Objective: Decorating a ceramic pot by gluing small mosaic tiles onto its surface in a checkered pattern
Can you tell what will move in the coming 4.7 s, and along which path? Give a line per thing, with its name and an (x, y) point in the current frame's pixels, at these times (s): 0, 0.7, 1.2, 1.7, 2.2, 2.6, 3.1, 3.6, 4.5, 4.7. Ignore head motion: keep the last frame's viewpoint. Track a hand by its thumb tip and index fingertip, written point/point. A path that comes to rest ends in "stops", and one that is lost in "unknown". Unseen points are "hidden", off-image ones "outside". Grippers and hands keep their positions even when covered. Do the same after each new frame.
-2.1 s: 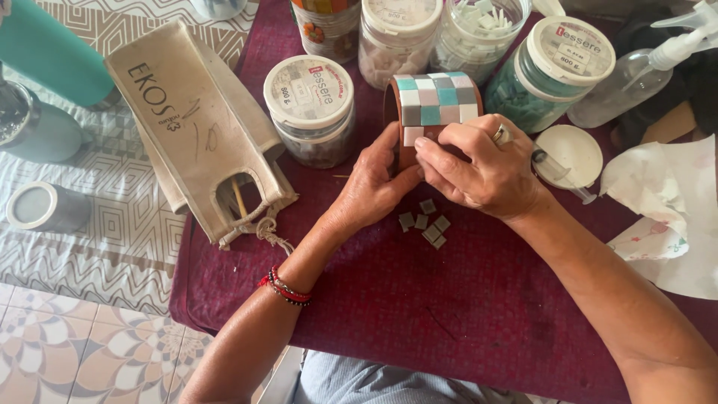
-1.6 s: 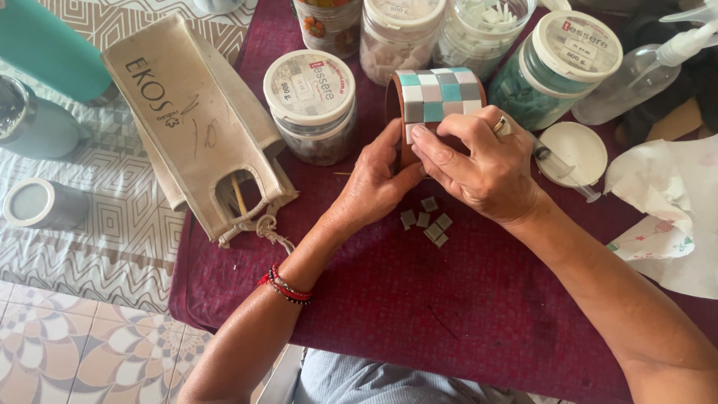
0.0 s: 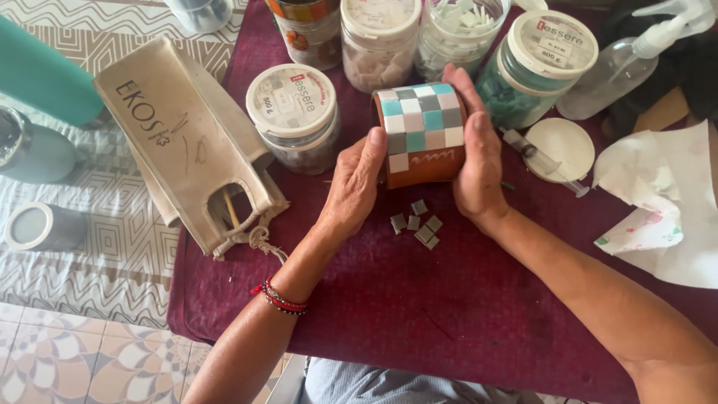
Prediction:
left hand: (377, 131)/(412, 143) (380, 141)/(385, 171) (384, 142)/(390, 171) (384, 142)/(397, 168) (382, 141)/(410, 150) (371, 141)/(401, 158) (404, 188)/(368, 167) (411, 172)/(391, 162) (400, 175)/(393, 163) (402, 174)/(394, 165)
right hand: (483, 117)/(459, 72) (482, 114)/(456, 73) (484, 112)/(456, 73) (498, 112)/(456, 70) (489, 113)/(457, 71) (489, 109)/(451, 71) (494, 107)/(445, 79) stops

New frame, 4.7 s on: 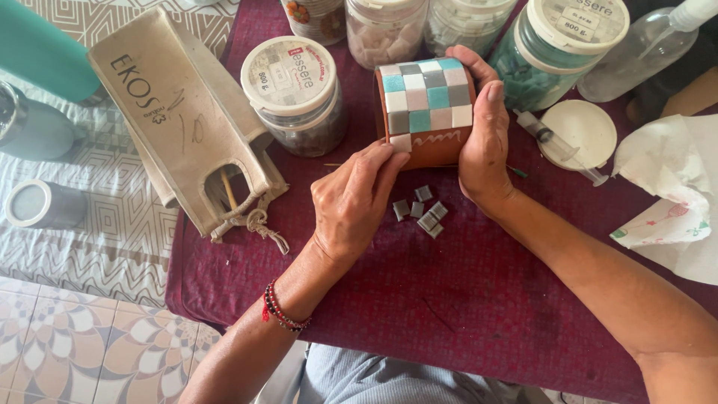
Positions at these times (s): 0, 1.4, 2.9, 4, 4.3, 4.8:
left hand: (402, 158)/(393, 147) (403, 161)/(356, 119) (394, 159)/(391, 131) (397, 161)/(395, 157) (399, 159)/(391, 148) (399, 161)/(393, 151)
right hand: (501, 84)/(456, 54) (485, 104)/(490, 65) (400, 140)/(406, 140) (504, 82)/(478, 73) (491, 89)/(472, 78) (500, 89)/(472, 80)

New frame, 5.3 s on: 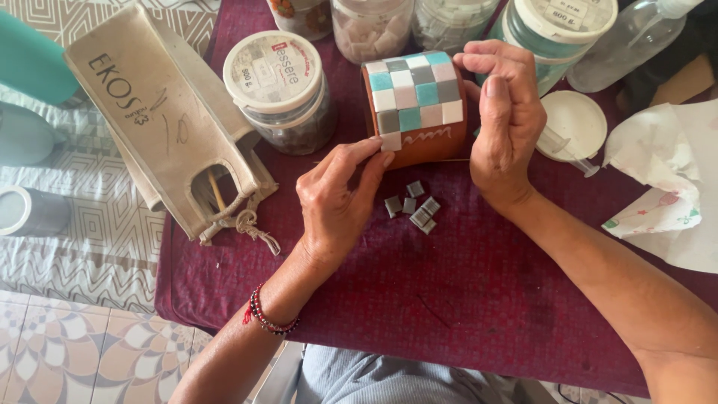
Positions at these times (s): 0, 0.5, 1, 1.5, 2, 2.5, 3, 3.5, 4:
grey square tile: (414, 189) (414, 189) (414, 189) (414, 189) (414, 189) (414, 189) (420, 186) (429, 182) (406, 145)
left hand: (386, 154)/(381, 143) (383, 150)/(376, 138) (387, 153)/(363, 122) (384, 153)/(362, 118) (387, 153)/(358, 120) (387, 153)/(356, 119) stops
right hand: (501, 75)/(466, 67) (504, 75)/(469, 66) (462, 109)/(455, 69) (453, 112)/(452, 73) (549, 76)/(524, 74) (442, 205)/(434, 203) (419, 201)/(421, 188) (438, 186)/(431, 192) (417, 160)/(399, 149)

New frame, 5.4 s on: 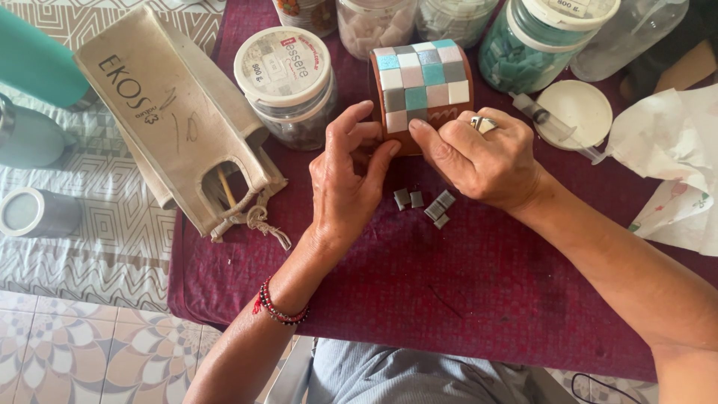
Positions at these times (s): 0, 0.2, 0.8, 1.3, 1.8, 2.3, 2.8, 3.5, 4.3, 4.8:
left hand: (396, 142)/(368, 104) (396, 141)/(367, 102) (397, 142)/(367, 101) (397, 144)/(374, 106) (404, 145)/(378, 126) (401, 144)/(387, 131) (402, 145)/(391, 139) (401, 145)/(394, 142) (405, 143)/(371, 149) (404, 143)/(369, 149)
right hand: (420, 123)/(428, 123) (417, 127)/(432, 133) (430, 134)/(431, 128) (430, 135)/(424, 123) (437, 140)/(429, 131) stops

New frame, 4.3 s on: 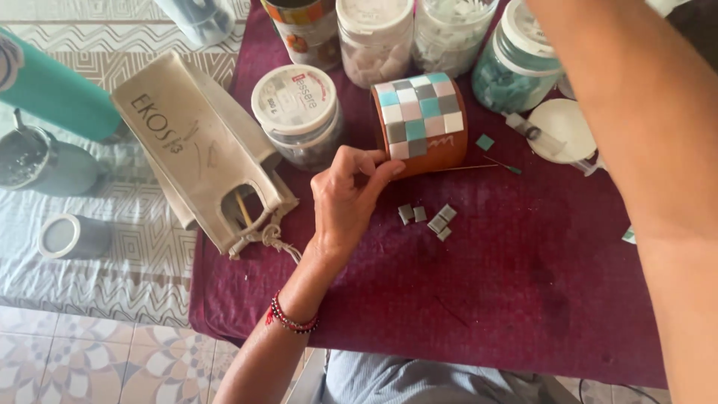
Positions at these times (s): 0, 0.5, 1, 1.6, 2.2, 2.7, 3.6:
white square tile: hidden hidden hidden (450, 163) (439, 143) stops

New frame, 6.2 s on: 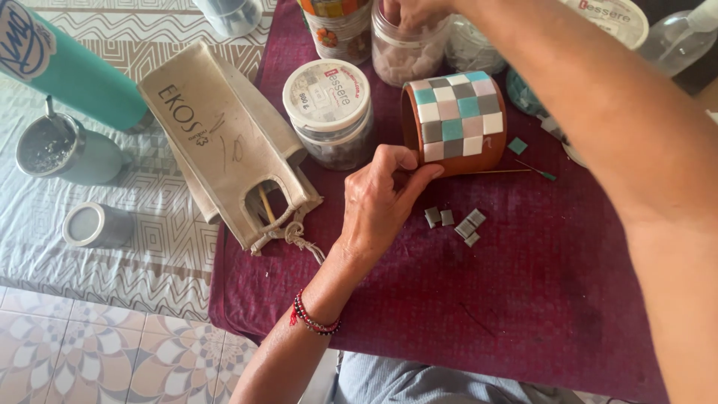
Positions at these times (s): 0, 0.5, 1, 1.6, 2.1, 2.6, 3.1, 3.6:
plastic glue syringe: (555, 130) (555, 130) (555, 130) (555, 130) (617, 122) (622, 245) (503, 204) (495, 188)

